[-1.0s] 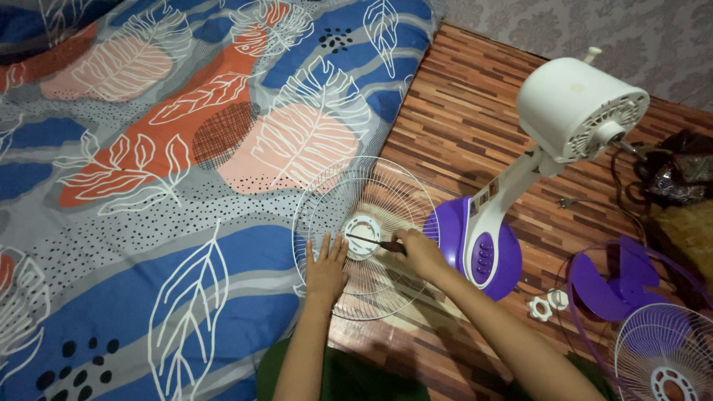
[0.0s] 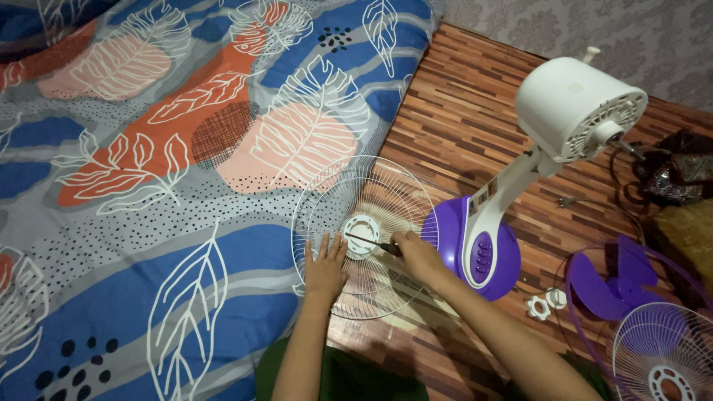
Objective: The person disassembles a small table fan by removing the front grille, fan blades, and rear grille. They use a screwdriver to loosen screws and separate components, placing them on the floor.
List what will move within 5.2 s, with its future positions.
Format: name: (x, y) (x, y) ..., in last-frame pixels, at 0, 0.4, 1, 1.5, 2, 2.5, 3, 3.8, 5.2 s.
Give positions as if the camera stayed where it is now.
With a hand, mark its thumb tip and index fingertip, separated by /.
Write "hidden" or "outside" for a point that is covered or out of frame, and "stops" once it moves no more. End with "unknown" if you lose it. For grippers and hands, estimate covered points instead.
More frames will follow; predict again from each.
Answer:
white wire fan grille: (363, 236) (363, 236) (362, 237) (365, 236) (364, 236) (363, 235) (363, 235) (363, 235) (368, 220)
black-handled screwdriver: (381, 245) (383, 246) (387, 250) (416, 252) (480, 289) (481, 302) (481, 301) (480, 299) (462, 282)
left hand: (346, 273)/(345, 240) (346, 274)/(345, 240) (346, 274)/(345, 240) (346, 273)/(346, 238) (349, 272)/(346, 239) (370, 266)/(369, 247) (433, 300)/(438, 289) (432, 296)/(437, 269) (300, 240)/(292, 242)
right hand: (396, 257)/(395, 246) (404, 261)/(398, 244) (405, 270)/(402, 250) (435, 274)/(433, 253) (500, 309)/(492, 285) (504, 319)/(495, 298) (507, 311)/(493, 291) (509, 314)/(495, 290) (464, 304)/(465, 291)

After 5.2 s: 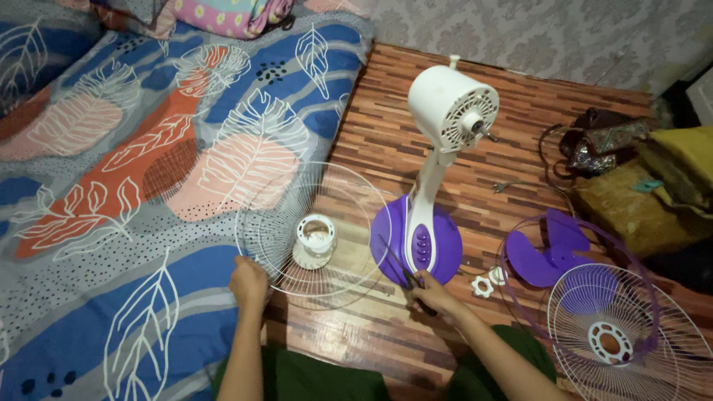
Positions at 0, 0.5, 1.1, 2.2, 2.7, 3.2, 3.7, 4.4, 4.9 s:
white wire fan grille: (315, 232) (313, 182) (366, 163) (386, 161) stops
black-handled screwdriver: (408, 275) (410, 270) (384, 285) (348, 279) (349, 293) (353, 307) (349, 271) hidden hidden
round white grille cap: (311, 255) (311, 255) (311, 255) (310, 257) (327, 245) (346, 221) (352, 217) (352, 217) hidden
white and purple fan body: (432, 173) (432, 173) (432, 173) (432, 173) (432, 173) (432, 173) (432, 182) (412, 179) (373, 187)
left hand: (252, 259)/(245, 262) (284, 219)/(266, 221) (341, 195)/(332, 194) (328, 257)/(322, 242) (338, 263)/(329, 249) (372, 238)/(360, 222) (442, 188)/(426, 164) (412, 177)/(412, 179) (353, 189)/(349, 185)
right hand: (410, 294)/(410, 283) (407, 285)/(409, 274) (379, 299)/(382, 292) (341, 309)/(340, 289) (342, 328)/(341, 308) (359, 320)/(355, 303) (423, 285)/(422, 281) (470, 263)/(473, 260) (471, 236)/(475, 224)

